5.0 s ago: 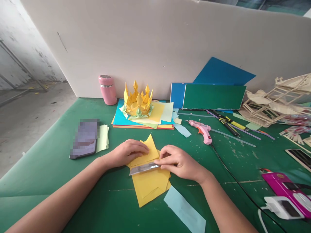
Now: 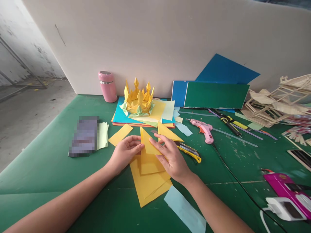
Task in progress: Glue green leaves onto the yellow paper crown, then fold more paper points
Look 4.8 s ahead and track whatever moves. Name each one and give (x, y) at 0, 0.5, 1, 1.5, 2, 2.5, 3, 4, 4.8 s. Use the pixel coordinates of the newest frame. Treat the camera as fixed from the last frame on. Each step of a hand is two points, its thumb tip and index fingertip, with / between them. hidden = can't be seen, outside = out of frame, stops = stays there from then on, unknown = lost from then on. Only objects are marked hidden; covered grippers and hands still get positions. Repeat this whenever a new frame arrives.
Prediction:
yellow paper sheet: (150, 154) (148, 161) (150, 159) (153, 157) (154, 159) (155, 159) (155, 160) (157, 163) (156, 164)
left hand: (147, 143)/(142, 141) (148, 144)/(145, 142) (154, 154)/(148, 144) (152, 153)/(151, 150) (154, 155)/(152, 150) (154, 156)/(150, 143) (153, 157)/(145, 150) (151, 157)/(154, 156) (150, 156)/(155, 154)
right hand: (157, 152)/(150, 138) (154, 153)/(154, 148) (153, 151)/(150, 150) (153, 150)/(149, 148) (154, 148)/(150, 147) (154, 149)/(152, 147) (155, 147)/(154, 149) (156, 145)/(163, 152) (157, 143)/(162, 150)

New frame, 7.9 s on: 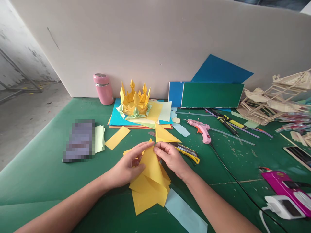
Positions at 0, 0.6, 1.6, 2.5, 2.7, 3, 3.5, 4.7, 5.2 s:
yellow paper sheet: (150, 170) (138, 154) (142, 138) (140, 160) (140, 163) (142, 160) (142, 156) (145, 152) (145, 153)
left hand: (145, 167)/(154, 144) (134, 147)/(132, 128) (131, 137)/(123, 122) (138, 145)/(133, 142) (138, 151)/(143, 156) (139, 155)/(145, 162) (137, 147)/(141, 147) (139, 158)/(144, 159) (139, 159)/(145, 160)
right hand: (153, 147)/(156, 154) (150, 152)/(157, 156) (158, 149)/(153, 148) (155, 164)/(143, 167) (153, 166)/(144, 171) (147, 167)/(146, 170) (145, 158)/(154, 162) (149, 156)/(153, 155) (149, 156)/(154, 159)

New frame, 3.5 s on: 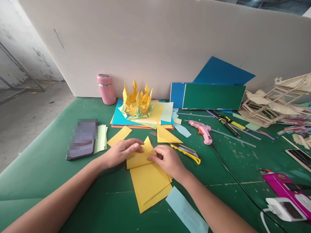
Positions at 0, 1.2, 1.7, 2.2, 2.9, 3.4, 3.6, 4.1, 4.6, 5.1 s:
yellow paper sheet: (144, 155) (147, 152) (147, 152) (147, 152) (147, 152) (146, 152) (147, 153) (147, 152) (145, 149) (146, 153)
left hand: (139, 146)/(143, 146) (140, 157)/(146, 158) (141, 158)/(146, 159) (142, 157)/(147, 160) (142, 159)/(147, 160) (142, 159)/(147, 160) (141, 159)/(147, 160) (140, 158)/(146, 161) (137, 158)/(138, 166) (140, 160)/(145, 161)
right hand: (147, 157)/(156, 161) (151, 156)/(155, 154) (151, 156)/(156, 158) (151, 157)/(158, 159) (151, 157)/(157, 164) (152, 157)/(156, 166) (157, 156)/(163, 163) (152, 157)/(157, 167) (134, 163)/(137, 174) (168, 147)/(173, 152)

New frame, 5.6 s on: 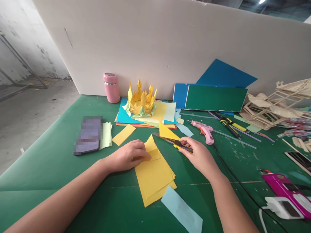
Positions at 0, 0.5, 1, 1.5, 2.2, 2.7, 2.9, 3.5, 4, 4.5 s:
yellow utility knife: (177, 144) (175, 150) (173, 152) (173, 157) (173, 157) (169, 157) (167, 159) (165, 160) (160, 161) (161, 161)
left hand: (145, 155)/(150, 160) (148, 159)/(150, 162) (147, 159)/(151, 162) (146, 158)/(156, 161) (142, 156)/(156, 154) stops
right hand: (180, 148)/(179, 144) (182, 153)/(172, 145) (181, 155)/(169, 149) (176, 159)/(167, 154) (177, 161)/(168, 156) (172, 161)/(162, 158) (170, 161)/(161, 158) (167, 162)/(159, 161) (164, 163)/(156, 162) (165, 164)/(155, 162)

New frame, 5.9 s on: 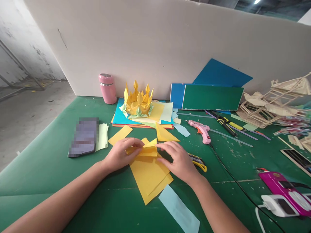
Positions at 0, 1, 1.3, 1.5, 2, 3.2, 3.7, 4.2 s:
yellow paper sheet: (151, 146) (165, 137) (166, 134) stops
yellow paper strip: (144, 152) (124, 129) (112, 135) stops
yellow paper sheet: (149, 173) (149, 173) (149, 173) (149, 165) (148, 163) (141, 156) (156, 153) (159, 155)
stack of yellow paper sheets: (151, 193) (151, 193) (151, 193) (151, 193) (151, 193) (151, 193) (151, 193) (142, 177)
left hand: (139, 148)/(142, 148) (121, 134)/(131, 133) (144, 151)/(144, 140) (148, 163)/(146, 139) (142, 156)/(148, 137) (137, 136)/(128, 137) (142, 146)/(142, 145) (141, 185)/(151, 167)
right hand: (159, 155)/(155, 146) (174, 144)/(168, 137) (169, 147)/(164, 135) (156, 158)/(151, 146) (153, 158)/(150, 143) (152, 161)/(144, 156) (160, 146)/(158, 138) (163, 142)/(160, 137)

